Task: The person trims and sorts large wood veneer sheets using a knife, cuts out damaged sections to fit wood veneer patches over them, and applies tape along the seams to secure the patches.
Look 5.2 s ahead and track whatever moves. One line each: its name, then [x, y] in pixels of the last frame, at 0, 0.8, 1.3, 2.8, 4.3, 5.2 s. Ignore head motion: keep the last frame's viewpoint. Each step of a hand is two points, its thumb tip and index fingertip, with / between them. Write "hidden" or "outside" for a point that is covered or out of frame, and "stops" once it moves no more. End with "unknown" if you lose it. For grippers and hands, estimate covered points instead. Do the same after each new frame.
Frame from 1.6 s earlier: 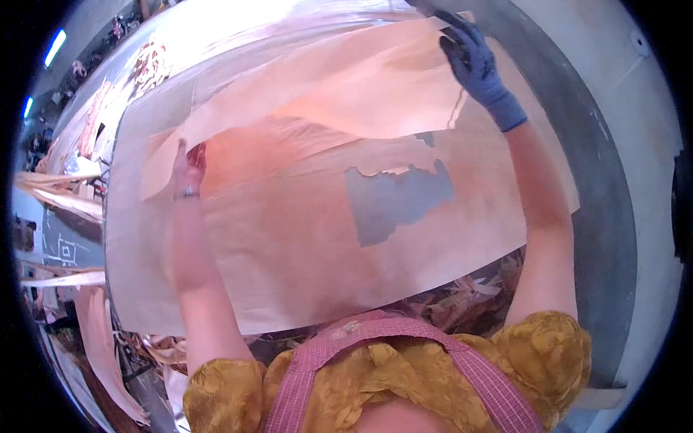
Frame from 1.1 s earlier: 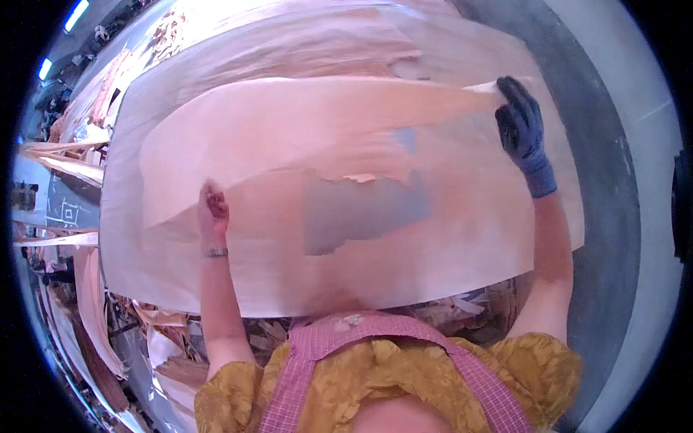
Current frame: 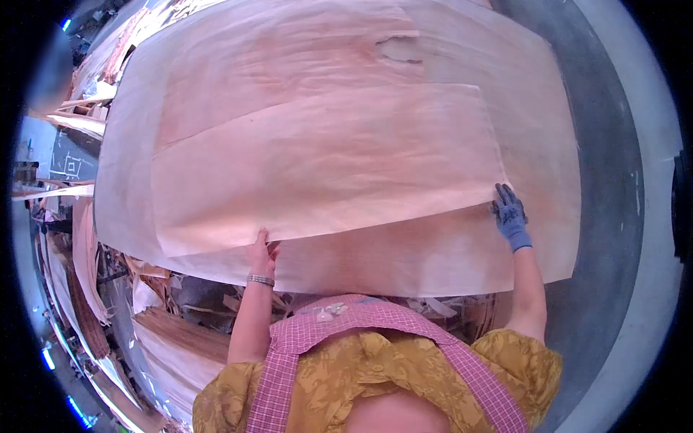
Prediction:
utility knife: hidden hidden [418, 72] [438, 79] [281, 126] [168, 172]
left hand: [263, 228]/[266, 233] [271, 233]/[276, 242] [283, 209]/[271, 198] [279, 201]/[266, 187] [189, 211]/[169, 206] [162, 183]/[157, 173]
right hand: [496, 207]/[498, 200] [455, 178]/[458, 160] [415, 72]/[429, 67] [436, 78]/[442, 74] [285, 139]/[276, 126] [172, 175]/[175, 168]

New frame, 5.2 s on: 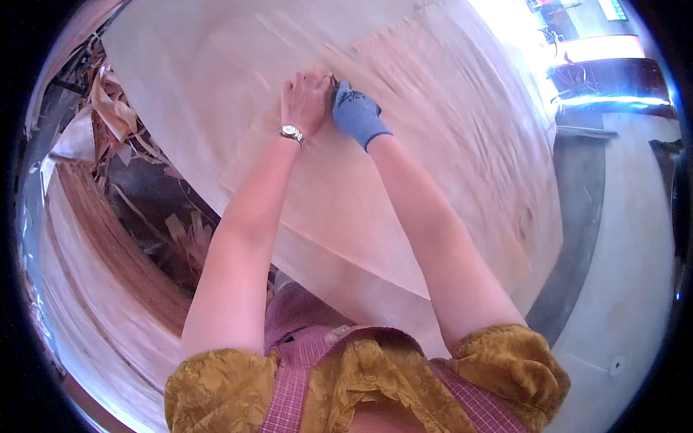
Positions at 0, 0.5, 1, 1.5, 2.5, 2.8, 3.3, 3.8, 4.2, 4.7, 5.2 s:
utility knife: [335, 87] [355, 200] [394, 258] [456, 299] [467, 177] [349, 69] [413, 108] [464, 174] [498, 237] [498, 289] [495, 309]
left hand: [321, 92]/[326, 73] [335, 114]/[345, 93] [378, 217]/[385, 182] [453, 277]/[468, 252] [458, 246]/[452, 215] [370, 103]/[361, 53] [393, 121]/[407, 75] [452, 189]/[460, 160] [483, 236]/[493, 218] [493, 275]/[504, 265] [498, 304]/[508, 295]
right hand: [341, 101]/[347, 96] [355, 217]/[360, 198] [401, 273]/[401, 264] [461, 306]/[460, 302] [474, 187]/[470, 181] [355, 84]/[354, 77] [422, 118]/[421, 113] [471, 187]/[470, 183] [499, 243]/[498, 240] [499, 297]/[499, 294] [494, 318]/[496, 312]

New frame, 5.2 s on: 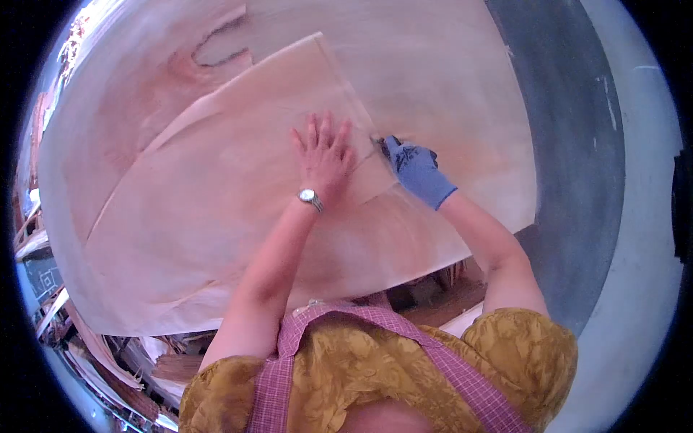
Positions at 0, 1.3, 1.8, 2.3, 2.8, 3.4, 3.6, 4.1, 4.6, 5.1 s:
utility knife: [381, 144] [308, 228] [193, 245] [181, 69] [183, 79] [244, 120] [230, 101] [176, 54] outside [224, 12]
long curved veneer offcut: [276, 81] [220, 286] [191, 236] [111, 268] [96, 237] stops
left hand: [349, 149]/[346, 118] [348, 211]/[347, 194] [163, 234]/[167, 233] [116, 229]/[99, 218] [170, 88]/[161, 77] [186, 89]/[178, 74] [184, 92]/[177, 75] [177, 69]/[158, 59] [184, 67]/[162, 55] [177, 67]/[160, 47]
right hand: [398, 156]/[395, 143] [299, 261]/[298, 250] [199, 259]/[204, 248] [190, 78]/[192, 69] [192, 87]/[192, 77] [251, 131]/[258, 120] [235, 104]/[237, 98] [181, 48]/[180, 46] outside [225, 19]/[225, 7]

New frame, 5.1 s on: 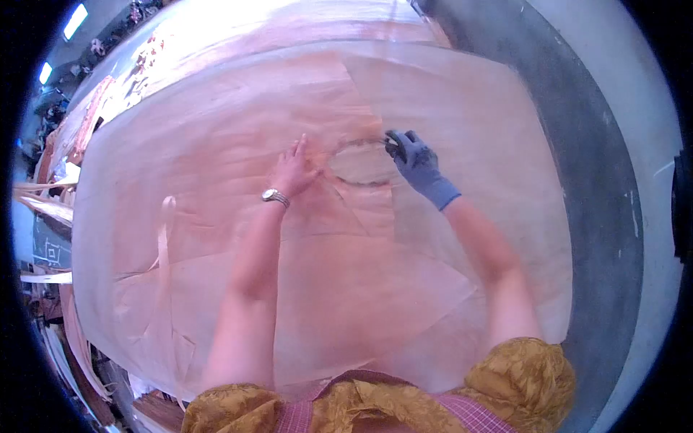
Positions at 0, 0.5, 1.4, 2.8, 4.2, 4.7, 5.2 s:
utility knife: [390, 141] [410, 115] hidden [112, 196] [127, 243] [132, 259] [150, 273]
long curved veneer offcut: [165, 287] [165, 287] [144, 285] [101, 292] stops
notched damaged veneer offcut: [366, 197] [354, 183] hidden hidden hidden hidden hidden
left hand: [320, 169]/[302, 138] [299, 183]/[290, 167] [150, 280]/[145, 275] [109, 215]/[105, 206] [111, 231]/[109, 217] [123, 252]/[119, 238] [115, 245]/[108, 234]
right hand: [389, 149]/[391, 136] [416, 121]/[416, 117] [507, 387]/[511, 377] [112, 200]/[116, 193] [128, 251]/[132, 244] [135, 269]/[138, 261] [153, 280]/[153, 274]

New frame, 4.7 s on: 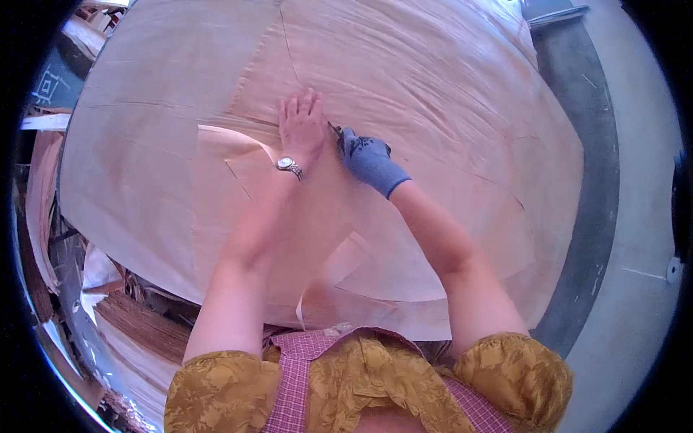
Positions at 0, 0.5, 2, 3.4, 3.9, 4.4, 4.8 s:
utility knife: [337, 132] [379, 166] [383, 172] hidden hidden [135, 311] [32, 225]
long curved veneer offcut: [254, 149] [254, 149] [218, 202] [268, 321] [181, 332] [69, 290] hidden
short narrow veneer offcut: [338, 265] [338, 265] [338, 265] [298, 366] hidden hidden hidden
left hand: [315, 113]/[317, 91] [291, 95]/[276, 72] [223, 195]/[221, 189] [228, 289]/[228, 279] [142, 319]/[145, 314] [55, 243]/[55, 235] unknown
right hand: [345, 149]/[351, 140] [383, 175]/[388, 169] [385, 183]/[391, 174] [299, 391]/[309, 390] [298, 380]/[303, 371] [129, 316]/[136, 312] [32, 231]/[38, 229]

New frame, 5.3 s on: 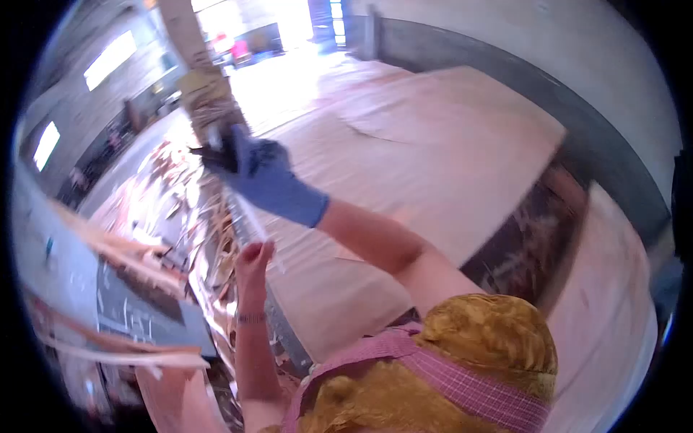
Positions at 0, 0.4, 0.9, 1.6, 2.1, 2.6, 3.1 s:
utility knife: [214, 141] [197, 134] [236, 226] [493, 202] [508, 175] [465, 180] [465, 180]
white tape strip: [251, 216] [235, 272] [250, 282] [481, 277] [499, 185] [454, 184] [455, 181]
left hand: [271, 244]/[273, 248] [282, 353]/[283, 355] [261, 370]/[261, 373] [441, 185]/[435, 179] [483, 174]/[482, 177] [427, 170]/[423, 168] [442, 178]/[441, 170]
right hand: [215, 166]/[236, 139] [178, 144]/[183, 151] [223, 241]/[223, 247] [481, 229]/[472, 217] [508, 186]/[500, 187] [464, 185]/[463, 190] [465, 184]/[464, 188]

